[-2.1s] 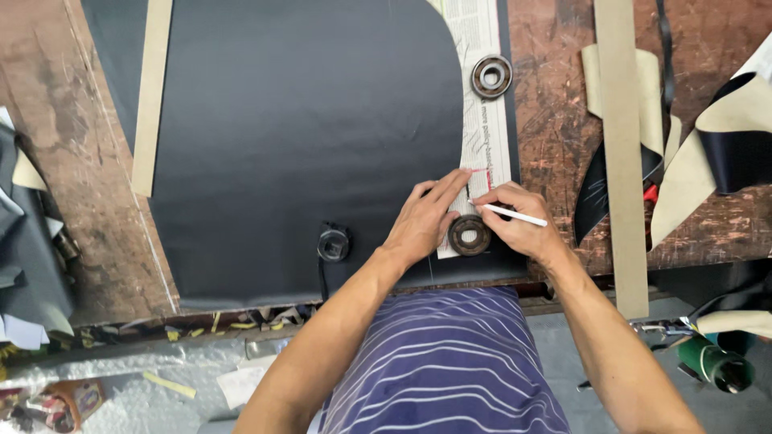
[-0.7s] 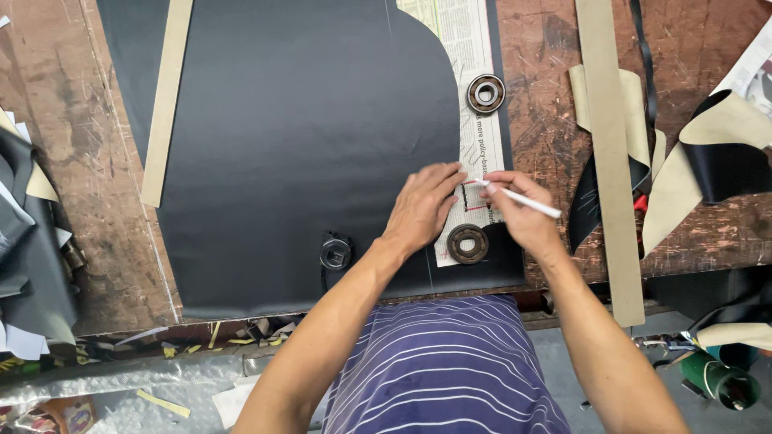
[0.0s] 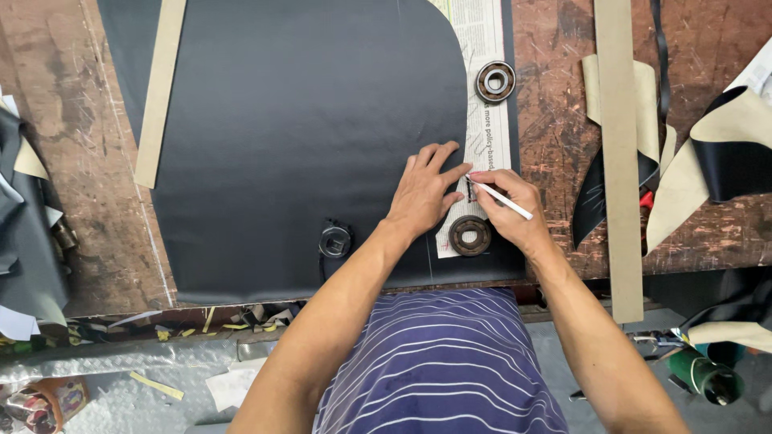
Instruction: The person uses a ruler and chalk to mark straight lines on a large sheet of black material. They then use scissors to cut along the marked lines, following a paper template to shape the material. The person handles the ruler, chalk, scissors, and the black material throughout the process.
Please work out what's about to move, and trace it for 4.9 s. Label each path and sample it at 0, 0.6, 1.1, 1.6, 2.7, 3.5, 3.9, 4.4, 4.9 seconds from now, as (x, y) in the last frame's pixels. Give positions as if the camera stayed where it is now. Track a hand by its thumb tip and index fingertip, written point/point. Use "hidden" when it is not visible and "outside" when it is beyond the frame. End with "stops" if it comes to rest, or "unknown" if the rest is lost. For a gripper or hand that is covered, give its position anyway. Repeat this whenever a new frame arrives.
white marking pencil: (502, 199) (503, 194) (506, 191) (637, 132) (706, 74) (699, 92) stops
red and black scissors: (647, 199) (647, 199) (647, 199) (647, 199) (647, 199) (647, 199) (658, 206) (671, 215) outside
black tape measure: (335, 240) (335, 240) (335, 240) (335, 240) (338, 243) (308, 219) (309, 204) (301, 201) (288, 204)
curled beige and black leather scrap: (710, 160) (710, 160) (710, 160) (710, 160) (710, 160) (710, 160) (770, 156) (748, 166) (636, 207)
left hand: (458, 200)/(470, 165) (460, 197)/(468, 162) (460, 197)/(470, 160) (459, 195)/(471, 161) (362, 260)/(344, 227) (325, 222)/(303, 193) (326, 210)/(303, 177) (321, 211)/(299, 176) (310, 214)/(288, 178)
right hand: (477, 190)/(475, 176) (478, 185)/(475, 173) (481, 180)/(477, 168) (608, 122)/(594, 141) (685, 136)/(687, 129) (635, 247)/(658, 233) (661, 175)/(675, 164) (676, 194)/(708, 186) outside

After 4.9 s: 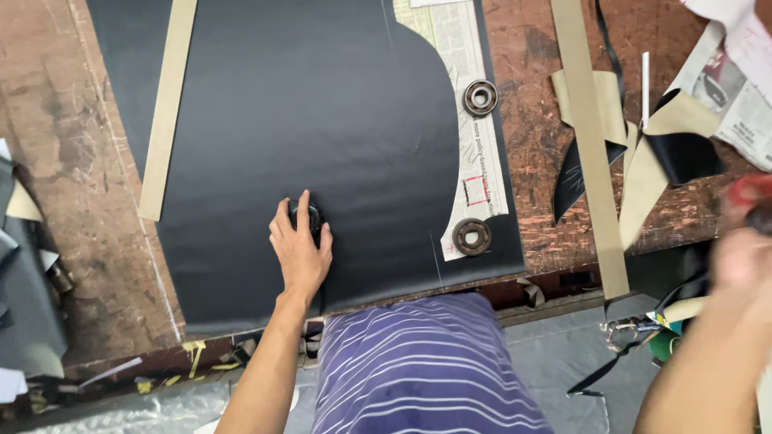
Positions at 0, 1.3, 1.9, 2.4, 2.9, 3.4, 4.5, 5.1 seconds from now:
red and black scissors: (750, 199) (484, 336) (458, 339) (452, 341) (453, 340) (452, 331) (446, 303) (438, 305)
left hand: (326, 226)/(305, 192) (320, 238)/(289, 195) (426, 291)/(420, 217) (424, 292)/(419, 218) (424, 291)/(419, 218) (425, 292)/(419, 217) (424, 292)/(418, 217) (420, 292)/(422, 223)
right hand: (759, 195)/outside (471, 382)/(465, 346) (457, 398)/(456, 378) (443, 384)/(448, 366) (442, 381)/(447, 362) (441, 373)/(446, 355) (432, 340)/(440, 327) (422, 339)/(427, 330)

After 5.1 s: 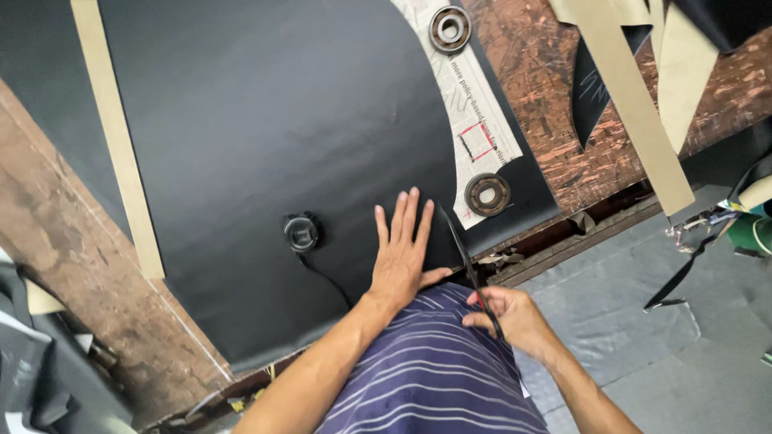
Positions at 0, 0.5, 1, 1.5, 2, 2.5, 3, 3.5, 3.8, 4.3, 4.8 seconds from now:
red and black scissors: (473, 276) (442, 282) (428, 283) (426, 281) (430, 273) (437, 263) (446, 255) (453, 242) (452, 229) (457, 212) (460, 194)
left hand: (448, 274)/(428, 202) (422, 249)/(433, 212) (412, 250)/(435, 217) (408, 251)/(433, 215) (411, 250)/(434, 216) (414, 244)/(431, 217) (409, 247)/(429, 218) (410, 248)/(429, 219) (413, 248)/(428, 218) (414, 248)/(430, 214) (418, 243)/(430, 208)
right hand: (464, 321)/(467, 308) (420, 318)/(427, 308) (399, 315)/(408, 310) (397, 311)/(407, 311) (399, 306)/(409, 304) (410, 300)/(419, 296) (421, 296)/(434, 291) (428, 284)/(441, 280) (430, 268)/(441, 261) (432, 251)/(444, 246) (439, 238)/(452, 232)

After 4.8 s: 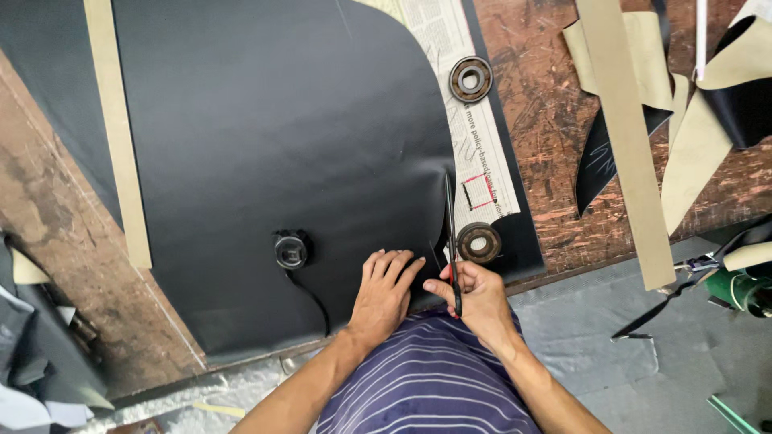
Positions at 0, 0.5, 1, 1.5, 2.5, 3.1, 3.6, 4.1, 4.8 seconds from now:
red and black scissors: (452, 245) (454, 224) (457, 199) (458, 174) (458, 139) (458, 118) (461, 102) (458, 87) (460, 60)
large black leather sheet: (289, 152) (290, 152) (291, 154) (295, 150) (298, 154) (299, 154) (303, 159) (306, 160) (306, 164)
left hand: (406, 286)/(422, 258) (407, 288)/(420, 257) (408, 286)/(419, 255) (411, 283)/(421, 252) (411, 278)/(418, 247) (416, 268)/(416, 243) (431, 266)/(416, 244) (431, 265)/(415, 242) (431, 259)/(416, 239)
right hand: (426, 286)/(439, 280) (434, 265)/(446, 260) (438, 242)/(450, 241) (441, 217)/(452, 213) (444, 186)/(454, 180) (450, 166)/(459, 160) (459, 150)/(468, 142) (462, 129)/(475, 122) (467, 99)/(486, 90)

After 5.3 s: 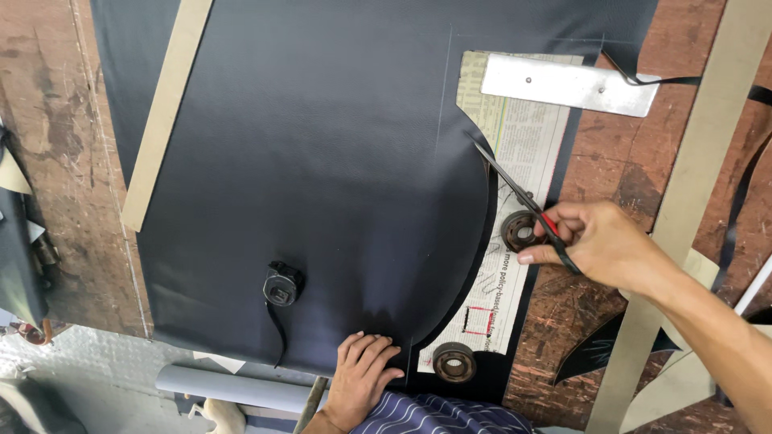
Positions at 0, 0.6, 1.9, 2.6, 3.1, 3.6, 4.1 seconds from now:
red and black scissors: (527, 203) (519, 186) (457, 217) (435, 191) (438, 171) (442, 152) (466, 182)
large black leather sheet: (322, 210) (321, 214) (293, 217) (287, 215) (287, 214) (287, 215) (291, 209)
left hand: (402, 372)/(397, 346) (402, 376)/(396, 349) (331, 338)/(321, 340) (330, 337)/(321, 338) (330, 336)/(320, 337) (328, 336)/(318, 338) (323, 332)/(314, 333)
right hand: (519, 256)/(538, 244) (517, 244)/(536, 229) (433, 264)/(440, 260) (402, 235)/(410, 230) (403, 218)/(413, 216) (405, 194)/(418, 194) (441, 236)/(450, 230)

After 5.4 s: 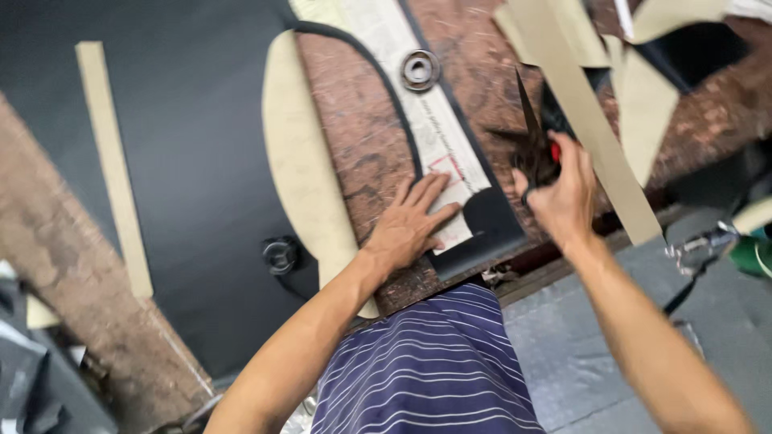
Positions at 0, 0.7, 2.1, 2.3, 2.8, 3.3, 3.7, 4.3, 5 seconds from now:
red and black scissors: (537, 145) (518, 313) (511, 296) (512, 295) (510, 294) (507, 294) (507, 293) (506, 293) (502, 289)
rusty ball bearing weight: (531, 169) (529, 149) stops
right hand: (517, 171)/(554, 131) (523, 363)/(520, 338) (509, 345)/(511, 322) (509, 344)/(513, 321) (506, 343)/(508, 317) (504, 340)/(504, 315) (503, 338)/(504, 315) stops

